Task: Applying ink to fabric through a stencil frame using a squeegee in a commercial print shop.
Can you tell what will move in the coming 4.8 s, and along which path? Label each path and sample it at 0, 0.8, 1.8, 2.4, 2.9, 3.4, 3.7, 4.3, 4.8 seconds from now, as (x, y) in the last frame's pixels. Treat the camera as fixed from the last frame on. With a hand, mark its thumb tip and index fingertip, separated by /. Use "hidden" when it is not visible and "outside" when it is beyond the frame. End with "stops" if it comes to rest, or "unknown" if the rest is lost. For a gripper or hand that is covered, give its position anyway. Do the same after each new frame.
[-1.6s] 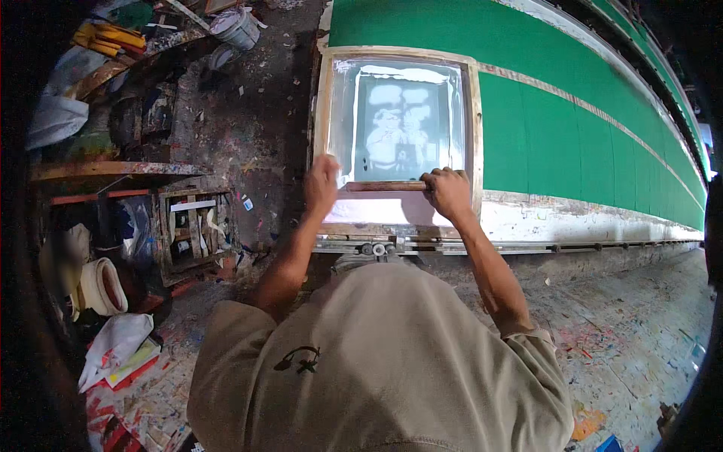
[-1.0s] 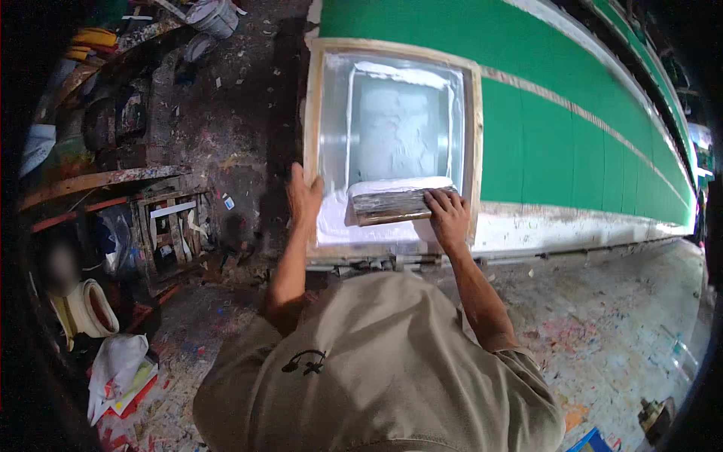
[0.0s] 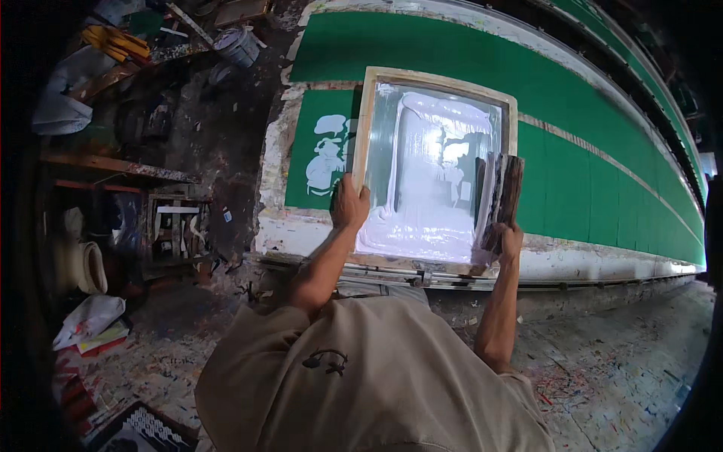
wooden screen printing frame: (434, 169) (438, 167) (439, 174) (506, 175) (507, 188) (507, 189) (507, 189) (510, 189) (549, 187)
wooden squeegee: (502, 205) (440, 139) (441, 148) (563, 198) (532, 216) (508, 196) (508, 234) (519, 155) (597, 209)
left hand: (367, 187)/(353, 177) (421, 134)/(410, 129) (368, 203)/(354, 194) (453, 186)/(438, 176) (471, 202)/(458, 185) (496, 200)/(489, 188) (489, 237)/(482, 226) (456, 210)/(446, 196) (515, 198)/(505, 186)
right hand: (500, 224)/(500, 216) (464, 150)/(464, 142) (471, 159)/(467, 147) (559, 215)/(556, 210) (553, 239)/(556, 229) (528, 206)/(530, 198) (525, 241)/(529, 232) (542, 170)/(540, 159) (593, 226)/(592, 218)

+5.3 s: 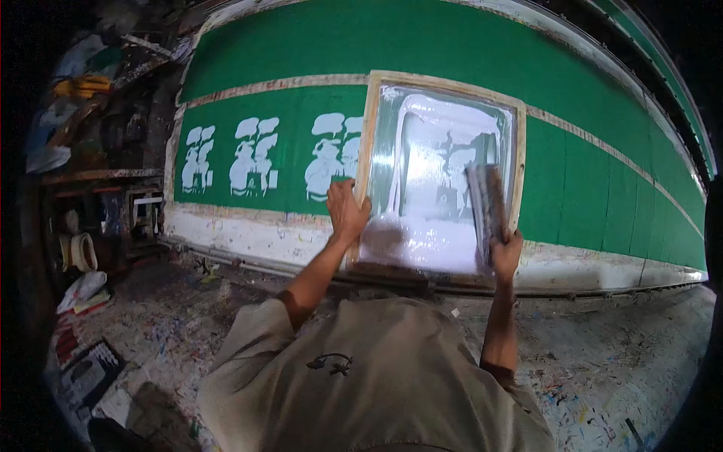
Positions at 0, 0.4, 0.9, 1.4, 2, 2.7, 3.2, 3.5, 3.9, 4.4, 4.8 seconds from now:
wooden screen printing frame: (438, 175) (439, 178) (439, 178) (443, 177) (513, 177) (522, 191) (522, 191) (511, 191) (524, 193) (571, 193) (576, 206)
wooden squeegee: (488, 212) (443, 117) (422, 228) (447, 163) (574, 202) (535, 165) (513, 251) (510, 250) (533, 156) (609, 216) (602, 232)
left hand: (369, 198)/(354, 183) (424, 118)/(413, 111) (389, 217)/(384, 211) (364, 208)/(353, 199) (456, 193)/(443, 182) (522, 161)/(513, 147) (499, 257)/(494, 241) (453, 208)/(439, 200) (466, 215)/(453, 207) (530, 205)/(520, 194) (538, 221)/(532, 208)
right hand: (493, 239)/(499, 228) (475, 133)/(475, 127) (456, 238)/(459, 227) (477, 174)/(475, 159) (565, 223)/(564, 215) (556, 173)/(554, 168) (533, 252)/(534, 244) (536, 256)/(535, 245) (554, 175)/(553, 163) (604, 233)/(603, 224) (602, 252)/(603, 245)

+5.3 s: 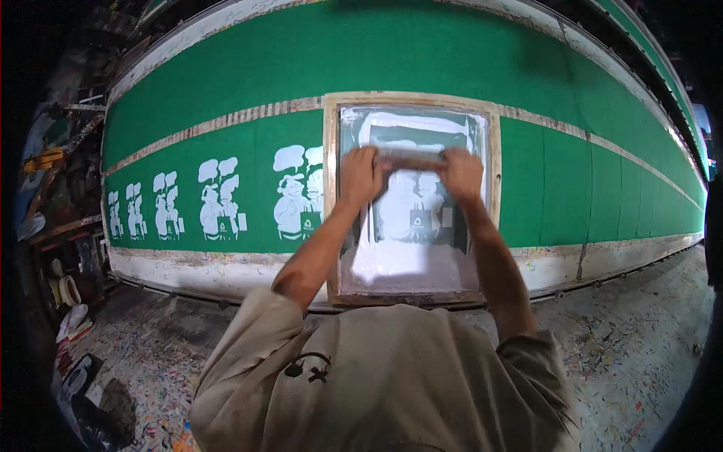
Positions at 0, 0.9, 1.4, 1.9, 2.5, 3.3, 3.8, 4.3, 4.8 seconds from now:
wooden screen printing frame: (410, 198) (412, 197) (458, 184) (506, 197) (502, 197) (504, 198) (529, 187) (583, 191) (584, 199)
wooden squeegee: (411, 160) (416, 187) (533, 197) (539, 216) (499, 206) (504, 196) (578, 209) (616, 220) (598, 226)
left hand: (384, 168)/(375, 157) (340, 233)/(325, 228) (392, 209)/(375, 201) (445, 217)/(436, 209) (483, 213)/(474, 200) (442, 233)/(430, 227) (478, 207)/(465, 197) (550, 219)/(542, 209) (542, 217)/(529, 209)
right hand: (440, 167)/(442, 162) (455, 188)/(447, 177) (525, 218)/(525, 208) (541, 239)/(547, 230) (518, 213)/(520, 203) (531, 201)/(527, 189) (571, 225)/(571, 218) (607, 232)/(608, 221) (602, 242)/(604, 237)

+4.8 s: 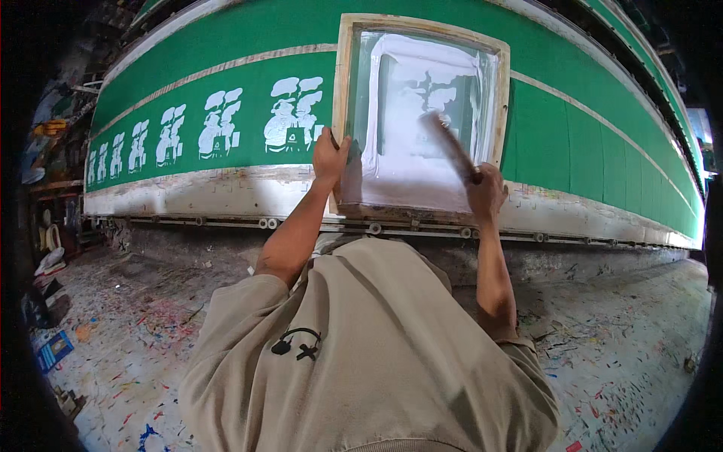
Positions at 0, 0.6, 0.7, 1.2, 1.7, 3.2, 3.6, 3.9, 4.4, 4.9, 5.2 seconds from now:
wooden squeegee: (453, 151) (411, 199) (412, 195) (411, 211) stops
green fabric piece: (296, 111) (296, 111) (296, 111) (296, 111) (309, 115) (298, 118) (294, 115) (292, 115) (288, 111) (283, 105) (281, 93)
left hand: (350, 138)/(334, 132) (298, 180)/(297, 181) (291, 184)/(291, 184) (278, 136)/(280, 137) (293, 61)/(289, 53) (310, 114)/(308, 108) (311, 114)/(309, 105) (311, 115)/(308, 107) (308, 111)/(306, 106) (306, 102)/(302, 98) (289, 73)/(285, 66)
right hand: (474, 179)/(479, 174) (448, 205)/(446, 196) (447, 205)/(445, 195) (439, 220)/(442, 205) (344, 198)/(344, 196) (318, 74)/(320, 76) (318, 82)/(325, 76) (319, 79)/(325, 77) (317, 78)/(321, 80) (329, 44)/(333, 45) (352, 125)/(358, 128)

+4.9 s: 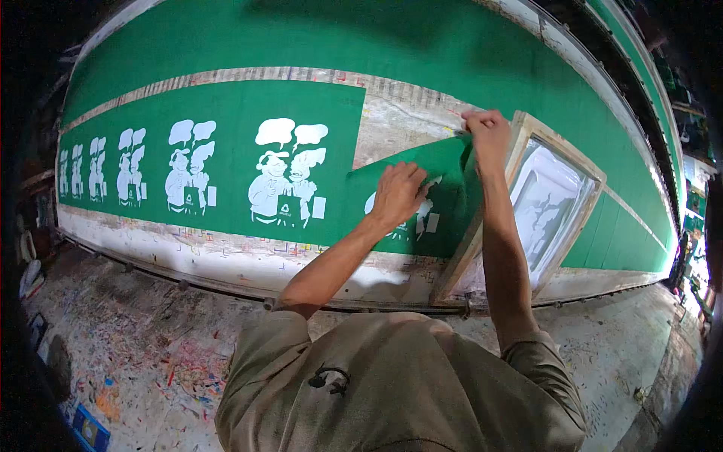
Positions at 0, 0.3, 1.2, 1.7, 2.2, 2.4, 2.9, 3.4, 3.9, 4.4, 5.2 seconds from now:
wooden screen printing frame: (533, 212) (533, 212) (533, 212) (526, 222) (467, 207) (420, 206) (398, 204) stops
wooden squeegee: (479, 302) (479, 302) (479, 302) (499, 305) (448, 303) (402, 300) (387, 289) (385, 298) (428, 130) (388, 275) (428, 171)
green fabric piece: (413, 201) (416, 188) (402, 180) (396, 180) stops
left hand: (427, 189)/(422, 180) (408, 136)/(404, 123) (397, 122)/(390, 105) (479, 224)/(458, 202) (380, 192)/(366, 180) (333, 191)/(318, 182) (318, 193)/(303, 185) (357, 302)/(357, 283) (380, 129)/(381, 118) (343, 267)/(340, 255) (319, 220)/(304, 205)
right hand: (471, 117)/(473, 120) (487, 248)/(491, 252) (482, 336)/(489, 330) (549, 248)/(545, 244) (517, 232)/(514, 227) (479, 234)/(480, 227) (466, 232)/(478, 229) (415, 299)/(417, 285) (446, 153)/(446, 143) (410, 270)/(414, 259) (450, 199)/(459, 186)

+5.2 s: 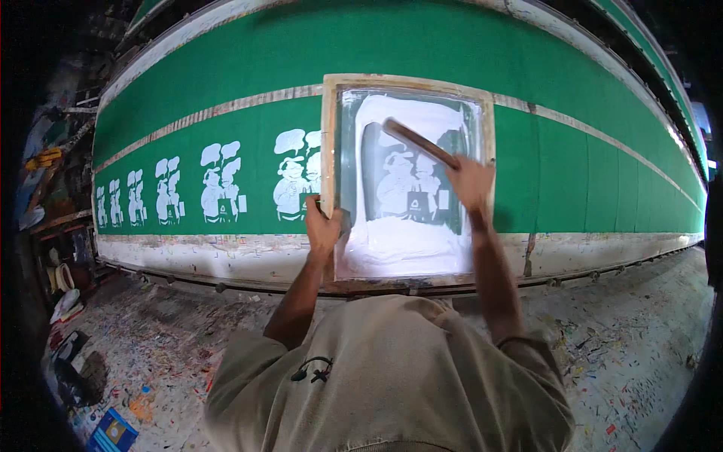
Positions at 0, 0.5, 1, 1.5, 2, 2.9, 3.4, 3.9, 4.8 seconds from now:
wooden screen printing frame: (407, 181) (503, 181) (511, 185) (511, 185) (501, 188) (559, 191) stops
wooden squeegee: (427, 147) (548, 190) (482, 189) (466, 236) (473, 234) (578, 197) (541, 177) (520, 241) (560, 188)
left hand: (340, 208)/(325, 196) (441, 196)/(428, 186) (486, 184)/(475, 163) (475, 242)/(468, 229) (433, 213)/(422, 212) (515, 207)/(505, 199) (566, 180)/(558, 163) (549, 248)/(541, 235) (526, 214)/(516, 204)
right hand: (459, 175)/(465, 161) (553, 219)/(552, 212) (532, 201)/(534, 189) (513, 239)/(518, 231) (524, 241)/(522, 231) (592, 222)/(591, 216) (588, 188)/(588, 180) (568, 244)/(572, 235) (589, 213)/(591, 203)

